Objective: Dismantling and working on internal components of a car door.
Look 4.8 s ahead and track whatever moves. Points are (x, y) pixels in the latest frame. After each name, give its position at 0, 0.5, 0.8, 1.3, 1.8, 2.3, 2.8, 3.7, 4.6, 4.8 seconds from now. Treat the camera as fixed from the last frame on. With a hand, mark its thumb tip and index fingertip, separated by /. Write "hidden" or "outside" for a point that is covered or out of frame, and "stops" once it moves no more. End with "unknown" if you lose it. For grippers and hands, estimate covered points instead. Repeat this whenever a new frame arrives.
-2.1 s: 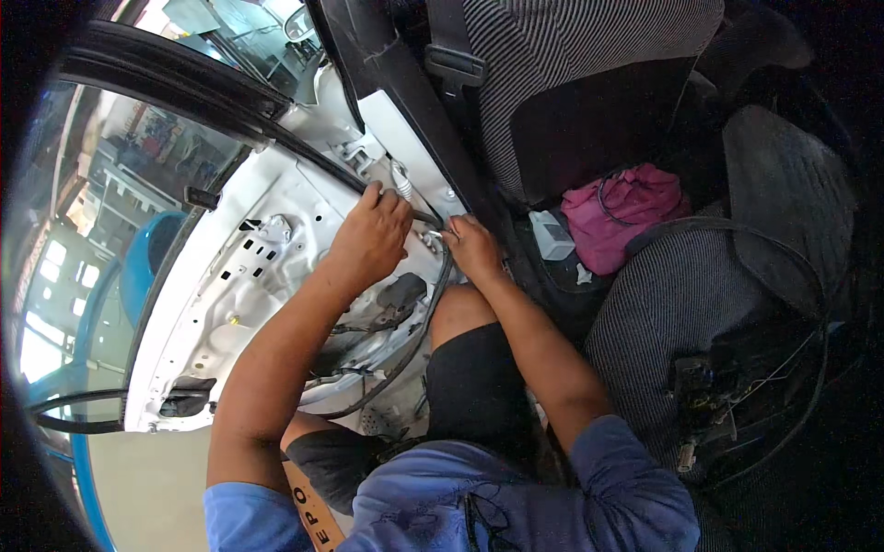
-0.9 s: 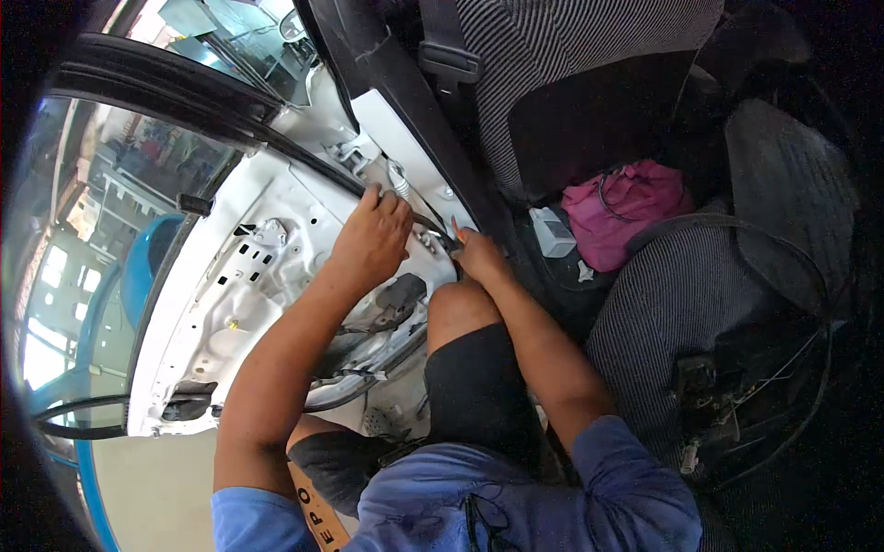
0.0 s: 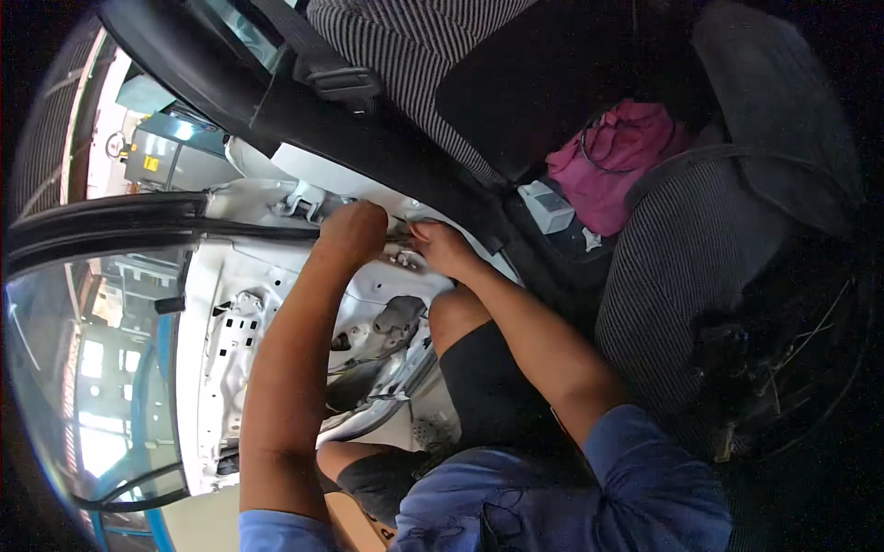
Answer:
black rubber door seal: (395, 239) (381, 242) (376, 241) (376, 241) (375, 238) (372, 241) (372, 242) (375, 245) (377, 243) (382, 243)
left hand: (372, 232)/(368, 232) (377, 254)/(346, 246) (372, 247)/(348, 236) (366, 235)/(357, 227) (351, 255)/(355, 246) (345, 263)/(353, 249) (344, 244)/(340, 244) (359, 289)/(355, 249) (352, 241)/(351, 240) (361, 244)/(360, 242)

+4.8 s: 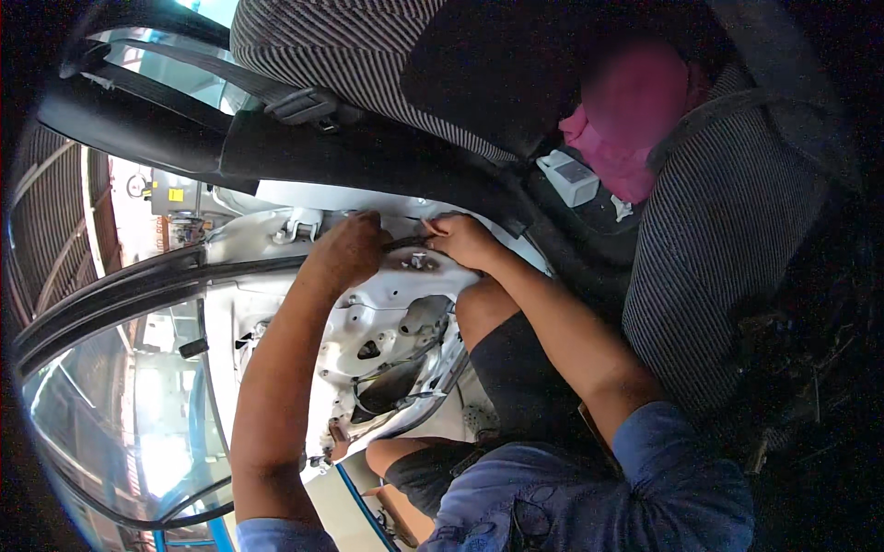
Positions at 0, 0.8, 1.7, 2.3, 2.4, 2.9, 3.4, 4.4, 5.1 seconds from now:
black rubber door seal: (399, 243) (406, 249) (380, 246) (362, 256) (357, 258) (358, 264) (268, 316) stops
orange plastic pry tool: (432, 229) (425, 236) (428, 225) (395, 249) (390, 254) (391, 209) (347, 296) (370, 460) (396, 270)
left hand: (375, 249)/(376, 247) (395, 249)/(391, 243) (337, 251)/(340, 245) (356, 285)/(341, 258) (361, 293)/(345, 256) (359, 279)/(337, 238) (285, 305)/(303, 279) (350, 429)/(359, 415) (355, 261)/(374, 251)
right hand: (430, 245)/(425, 237) (423, 248)/(416, 241) (428, 243)/(424, 237) (392, 254)/(383, 250) (394, 255)/(384, 251) (388, 237)/(383, 232) (356, 272)/(344, 277) (372, 180)/(399, 206) (413, 254)/(403, 260)

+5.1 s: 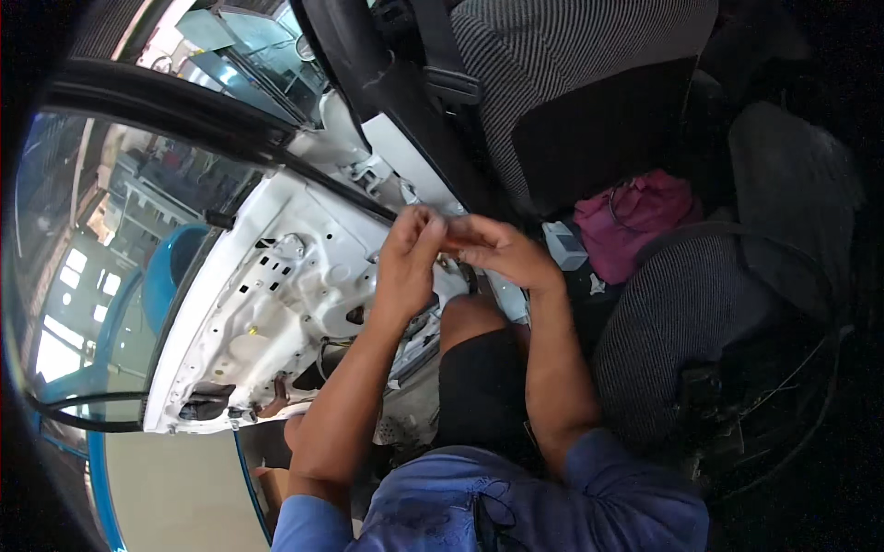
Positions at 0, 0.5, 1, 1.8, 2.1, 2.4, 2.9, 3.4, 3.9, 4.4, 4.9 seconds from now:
black rubber door seal: (381, 213) (464, 252) (460, 255) (462, 257) (467, 261) (477, 264) (477, 268) (475, 269) (475, 269) (472, 269) (468, 273)
orange plastic pry tool: (450, 247) (474, 250) (453, 261) (454, 267) (457, 270) (474, 272) (468, 278) (463, 277) stops
left hand: (432, 221)/(444, 223) (439, 242)/(437, 237) (438, 249)/(435, 242) (444, 253)/(440, 246) (452, 257)/(446, 250) (463, 260)/(455, 252) (462, 270)/(452, 264) (462, 273)/(449, 268) (464, 271)/(449, 267) (454, 272)/(446, 267) (448, 268)/(450, 265)
right hand: (465, 242)/(452, 244) (466, 268)/(464, 261) (449, 271)/(448, 263) (455, 275)/(453, 268) (459, 276)/(456, 268) (473, 275)/(470, 267) (464, 284)/(460, 276) stops

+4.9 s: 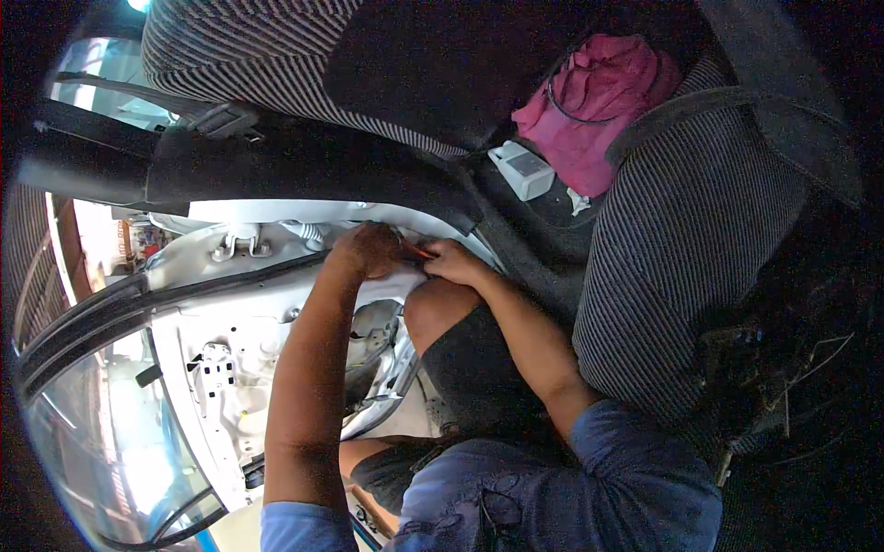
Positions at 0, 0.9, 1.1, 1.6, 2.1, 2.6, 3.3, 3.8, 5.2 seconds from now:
black rubber door seal: (412, 259) (411, 259) (411, 258) (412, 258) (410, 260) (413, 260) (369, 250) stops
orange plastic pry tool: (423, 253) (423, 254) (422, 250) (423, 251) (421, 252) (420, 250) (420, 237) stops
left hand: (396, 257)/(400, 250) (409, 266)/(429, 258) (415, 267)/(426, 257) (415, 267)/(404, 252) (410, 260)/(400, 245) (410, 252)/(401, 237) (430, 267)/(422, 249) (427, 262)/(419, 248) (432, 273)/(422, 262)

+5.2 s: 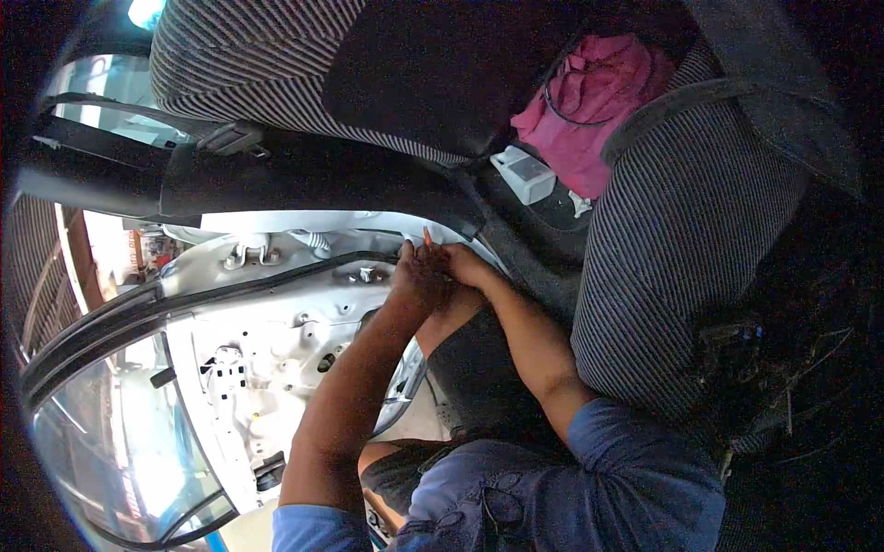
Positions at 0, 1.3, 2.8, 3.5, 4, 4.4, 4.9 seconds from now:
black rubber door seal: (378, 257) (373, 256) (420, 394) (420, 384) (425, 378) (443, 359) (461, 356)
orange plastic pry tool: (428, 240) (435, 256) (476, 226) hidden hidden (482, 207) (413, 326)
left hand: (438, 279)/(428, 268) (433, 270)/(430, 251) (444, 353)/(457, 347) (444, 387)/(455, 386) (426, 389)/(430, 383) (436, 381)/(437, 376) (434, 381)/(434, 374)
right hand: (433, 256)/(428, 259) (439, 263)/(437, 264) (473, 250)/(475, 251) (423, 328)/(432, 321) (442, 344)/(444, 341) (481, 234)/(472, 233) (373, 300)/(368, 287)

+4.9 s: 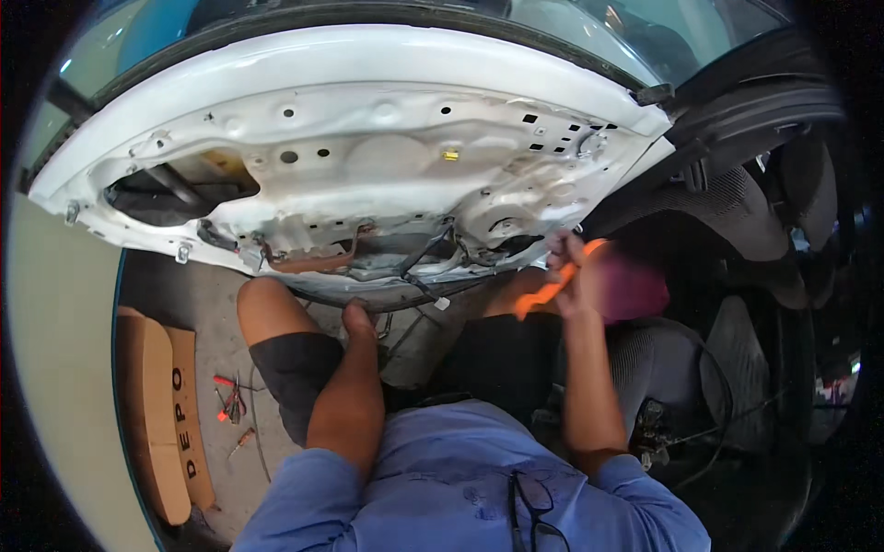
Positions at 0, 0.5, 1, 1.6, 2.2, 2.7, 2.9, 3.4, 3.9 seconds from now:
black rubber door seal: (407, 304) (420, 307) (423, 296) (447, 283) (449, 283) (454, 279) (457, 266) (544, 233) (623, 268)
orange plastic pry tool: (558, 280) (478, 306) (468, 291) (493, 278) (489, 276) (506, 267) (510, 255) (544, 253) (605, 241)
left hand: (364, 297)/(366, 291) (365, 304)/(369, 300) (349, 302)/(354, 299) (344, 294)/(352, 289) (340, 294)/(346, 291) (338, 293)/(350, 290) (326, 288)/(336, 287) (378, 322)/(383, 319) (567, 293)/(576, 264)
right hand: (570, 244)/(562, 230) (496, 295)/(490, 295) (483, 275)/(477, 273) (502, 264)/(498, 258) (500, 261)/(499, 258) (505, 257)/(502, 252) (510, 246)/(506, 239) (549, 236)/(553, 235) (598, 254)/(583, 250)

